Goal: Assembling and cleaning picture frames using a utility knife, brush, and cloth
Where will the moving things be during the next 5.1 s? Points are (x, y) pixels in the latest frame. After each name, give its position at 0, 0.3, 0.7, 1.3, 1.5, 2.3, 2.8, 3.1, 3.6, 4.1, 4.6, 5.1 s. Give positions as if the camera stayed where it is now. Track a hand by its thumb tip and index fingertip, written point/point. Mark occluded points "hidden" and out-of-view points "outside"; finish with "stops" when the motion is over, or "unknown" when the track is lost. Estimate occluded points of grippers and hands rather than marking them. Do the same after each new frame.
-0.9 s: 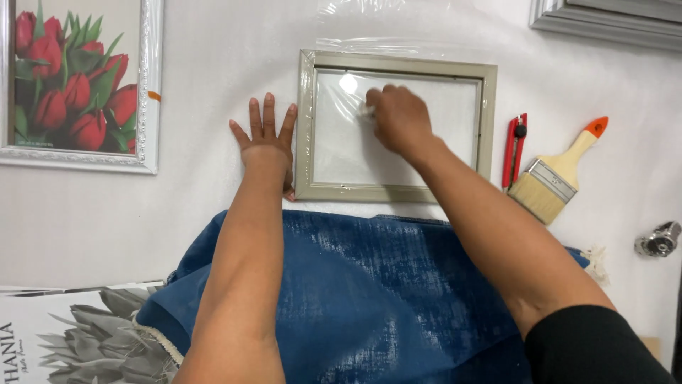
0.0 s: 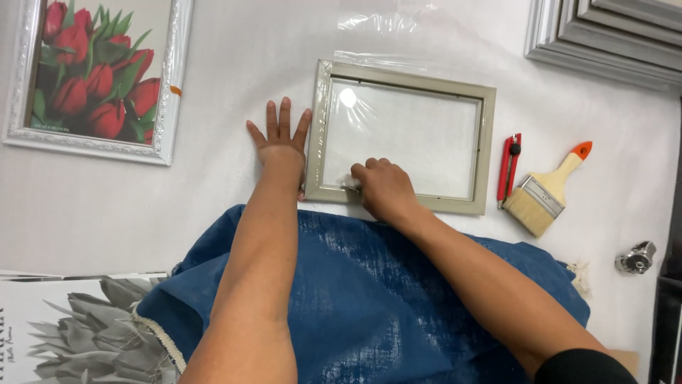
small crumpled white cloth: (351, 182) (341, 85) (331, 160) (467, 135) (396, 116) (429, 102) (439, 107) (412, 127) (454, 148) (328, 145) (388, 159) (448, 162)
left hand: (287, 189)/(303, 109) (291, 197)/(304, 110) (295, 168)/(307, 106) (304, 199)/(307, 113) (301, 196)/(308, 111) (291, 186)/(307, 112) (303, 199)/(304, 114) (300, 200)/(302, 114) (299, 197)/(303, 109) (292, 190)/(301, 113) (305, 188)/(318, 107) (301, 200)/(303, 111)
right hand: (368, 175)/(354, 170) (359, 94)/(350, 85) (348, 169)/(340, 158) (466, 146)/(468, 142) (396, 126)/(402, 125) (429, 114)/(434, 108) (438, 124)/(443, 116) (412, 139)/(420, 131) (454, 156)/(459, 148) (345, 158)/(346, 140) (393, 175)/(399, 159) (463, 173)/(461, 162)

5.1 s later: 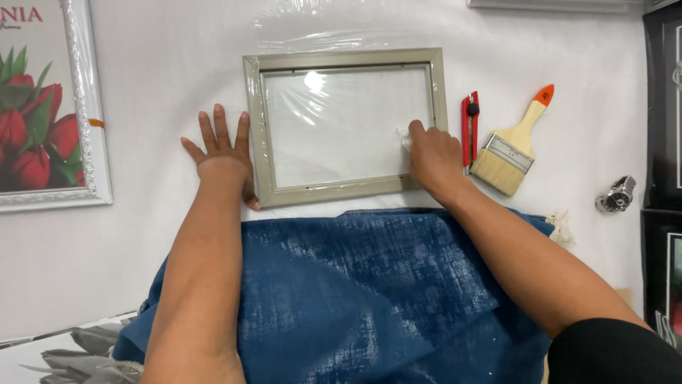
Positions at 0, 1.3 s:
small crumpled white cloth: (404, 137) (504, 73)
right hand: (421, 144)/(417, 134) (506, 86)/(508, 78)

